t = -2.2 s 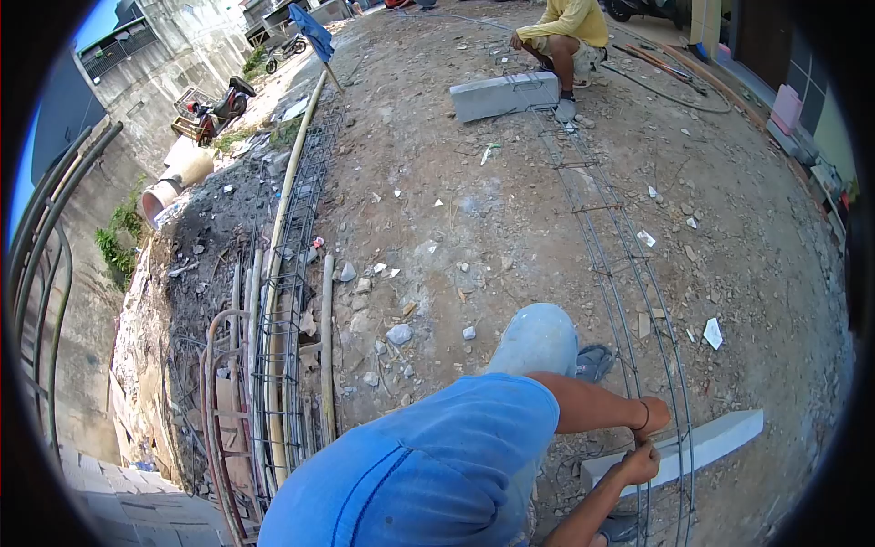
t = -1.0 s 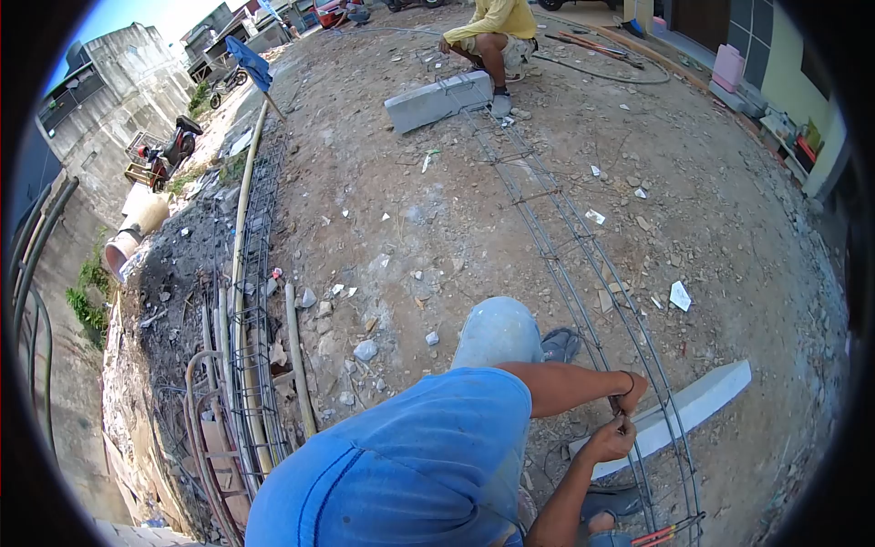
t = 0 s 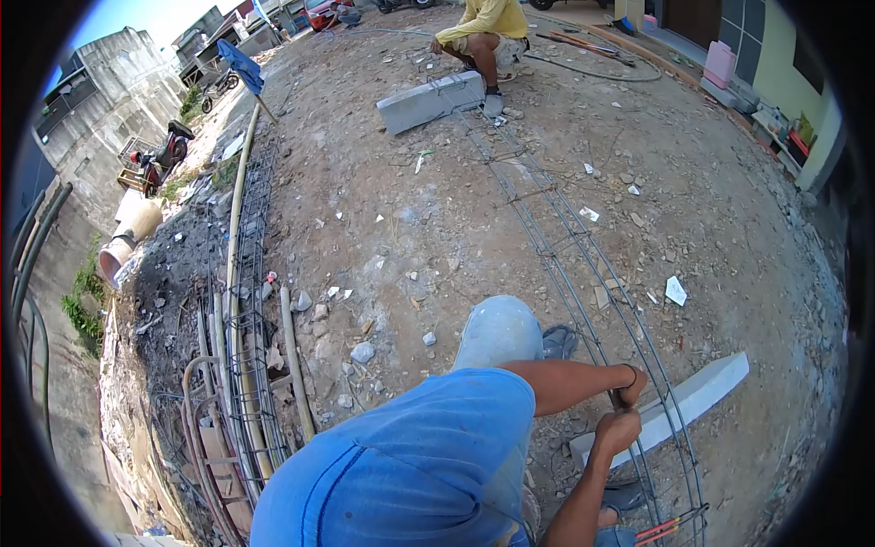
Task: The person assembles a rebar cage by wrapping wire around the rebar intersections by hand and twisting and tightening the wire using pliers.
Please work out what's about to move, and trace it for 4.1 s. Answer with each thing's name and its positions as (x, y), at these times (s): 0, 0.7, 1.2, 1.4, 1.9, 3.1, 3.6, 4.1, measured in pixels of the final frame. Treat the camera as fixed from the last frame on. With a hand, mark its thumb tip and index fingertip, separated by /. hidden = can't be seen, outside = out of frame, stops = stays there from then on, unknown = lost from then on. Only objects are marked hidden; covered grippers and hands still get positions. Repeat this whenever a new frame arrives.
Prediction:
pliers with red and yellow handles: (670, 524) (670, 524) (670, 524) (675, 523) (676, 532) (581, 436) (585, 440) (590, 443)
right hand: (620, 412)/(622, 413) (613, 413)/(615, 406) (643, 500)/(653, 505) (643, 527)/(664, 542) (662, 526)/(660, 529) (568, 454)/(565, 430) (579, 444)/(569, 442) (595, 453)/(579, 456)

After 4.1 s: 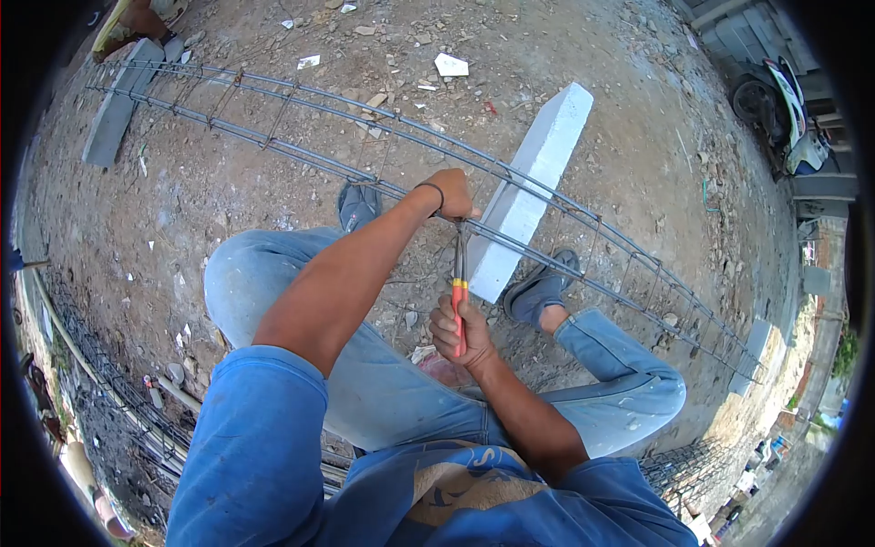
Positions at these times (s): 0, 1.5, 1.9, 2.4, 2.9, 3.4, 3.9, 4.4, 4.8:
pliers with red and yellow handles: (459, 282) (440, 276) (428, 274) (429, 274) (450, 280) (438, 272) (434, 271) (432, 270) (422, 291)
left hand: (474, 215)/(453, 211) (472, 201)/(462, 195) (457, 236)/(445, 239) (457, 236)/(438, 249) (474, 253)/(462, 264) (471, 245)/(450, 258) (456, 240)/(439, 252) (457, 240)/(435, 252) (451, 258)/(436, 264)
right hand: (468, 298)/(455, 313) (429, 279)/(441, 281) (440, 272)/(414, 286) (426, 291)/(421, 283) (448, 306)/(437, 315) (415, 291)/(421, 297) (410, 292)/(411, 300) (403, 292)/(399, 300) (399, 309)/(400, 319)

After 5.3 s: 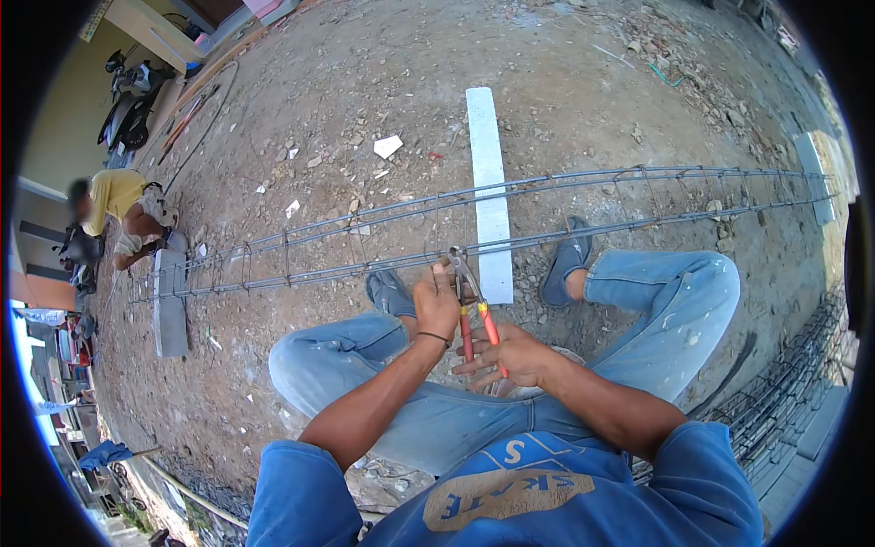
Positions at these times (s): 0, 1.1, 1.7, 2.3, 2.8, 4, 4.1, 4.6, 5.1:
pliers with red and yellow handles: (473, 306) (610, 184) stops
thin tie wire: (440, 263) (443, 220) (445, 231) (408, 221) (430, 188) (428, 187) (429, 189) (436, 192) (440, 192)
left hand: (441, 262)/(454, 260) (439, 232)/(455, 226) (463, 250)/(463, 231) (398, 226)/(397, 227) (409, 199)/(410, 207) (417, 184)/(425, 190) (413, 182)/(424, 189) (410, 181)/(424, 188) (417, 181)/(428, 191)
right hand: (475, 355)/(463, 335) (611, 197)/(622, 182) (444, 228)/(445, 227) (414, 222)/(418, 223) (445, 176)/(449, 178) (431, 180)/(435, 180) (432, 179)/(437, 180) (449, 204)/(441, 198) (445, 201)/(446, 186)

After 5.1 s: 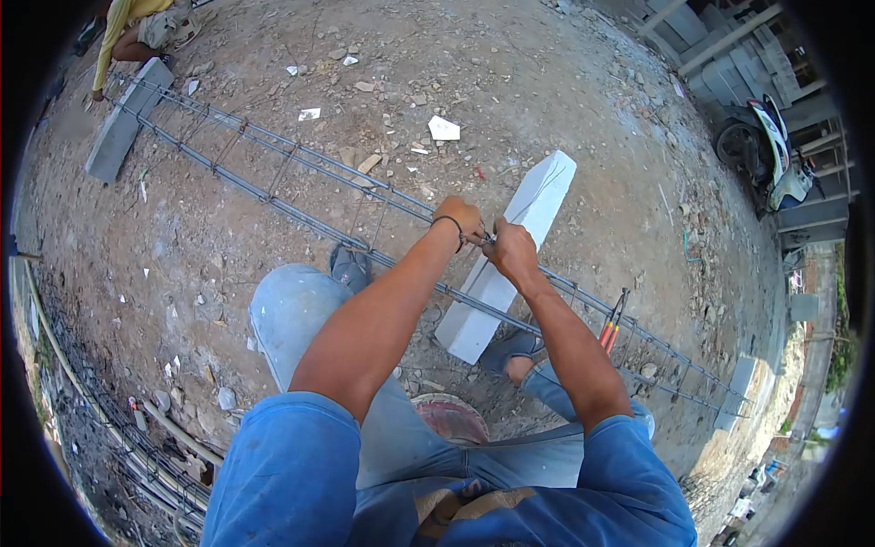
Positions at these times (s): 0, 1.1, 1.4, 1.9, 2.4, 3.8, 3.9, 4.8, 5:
thin tie wire: (489, 235) (494, 233) (493, 222) (505, 225) (511, 219) (488, 175) (501, 205) hidden hidden
left hand: (476, 208)/(478, 223) (474, 211)/(475, 227) (469, 217)/(468, 230) (484, 208)/(478, 220) (490, 214)/(479, 221) (481, 130)/(473, 131) (477, 157)/(470, 154) (494, 220)/(489, 212) (473, 219)/(462, 206)
right hand: (489, 248)/(500, 236) (496, 235)/(494, 226) (492, 230)/(490, 214) (494, 227)/(500, 223) (492, 229)/(491, 230) (503, 225)/(503, 222) (534, 223)/(535, 213) (599, 342)/(621, 341) (602, 341)/(620, 338)

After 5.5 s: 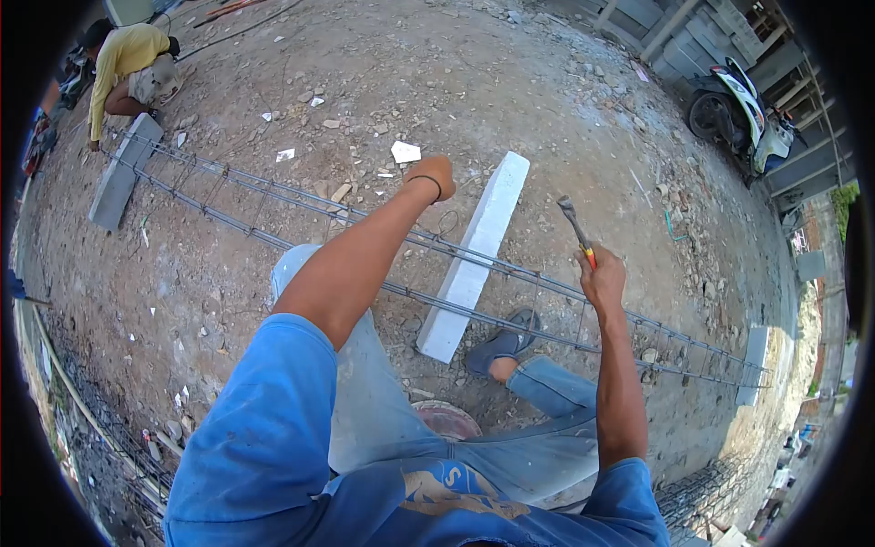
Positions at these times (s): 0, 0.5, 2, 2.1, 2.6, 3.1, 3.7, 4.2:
pliers with red and yellow handles: (587, 249) (479, 199) (449, 190) (444, 190) (450, 191) (450, 191) (472, 206) (458, 194)
thin tie wire: (440, 212) (415, 180) hidden hidden hidden hidden (399, 183) (407, 214)
left hand: (450, 190)/(436, 176) (402, 124)/(392, 118) (406, 119)/(398, 128) (408, 119)/(400, 127) (404, 123)/(395, 132) (400, 132)/(401, 131) (397, 135)/(384, 142) (384, 137)/(372, 147)
right hand: (580, 258)/(585, 252) (497, 200)/(475, 188) (461, 182)/(442, 175) (454, 180)/(434, 175) (458, 182)/(444, 180) (457, 184)/(456, 183) (480, 211)/(480, 205) (483, 192)/(473, 184)

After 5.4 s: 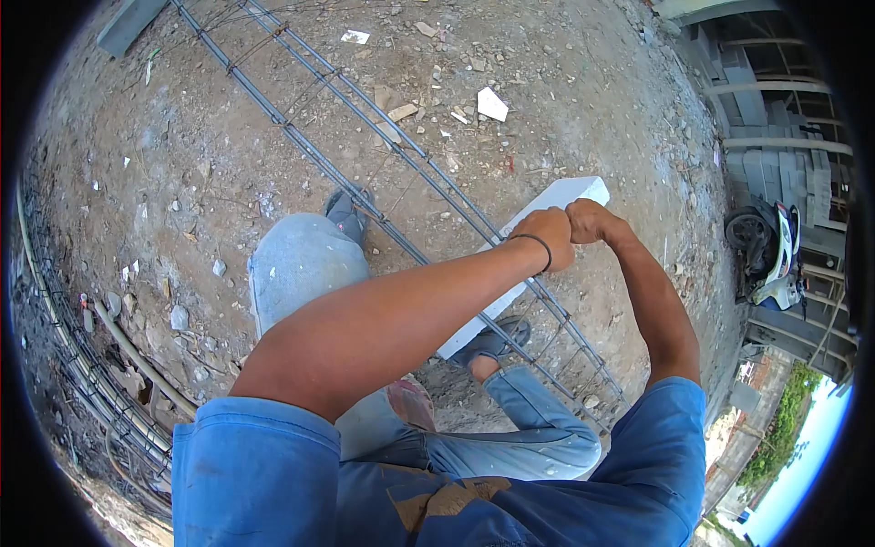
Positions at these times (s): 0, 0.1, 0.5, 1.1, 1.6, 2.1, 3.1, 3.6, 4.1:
left hand: (568, 247)/(547, 240) (553, 274)/(537, 266) (581, 245)/(581, 251) (555, 175)/(557, 177) (576, 154)/(575, 161) (570, 147)/(572, 157) (560, 145)/(563, 154) (553, 133)/(554, 142) (549, 124)/(550, 132)
right hand: (568, 238)/(568, 230) (570, 240)/(572, 234) (572, 234)/(576, 227) (577, 235)/(577, 211) (580, 262)/(589, 255) (574, 217)/(574, 196) (577, 231)/(576, 215) (577, 258)/(580, 260) (579, 273)/(584, 258)

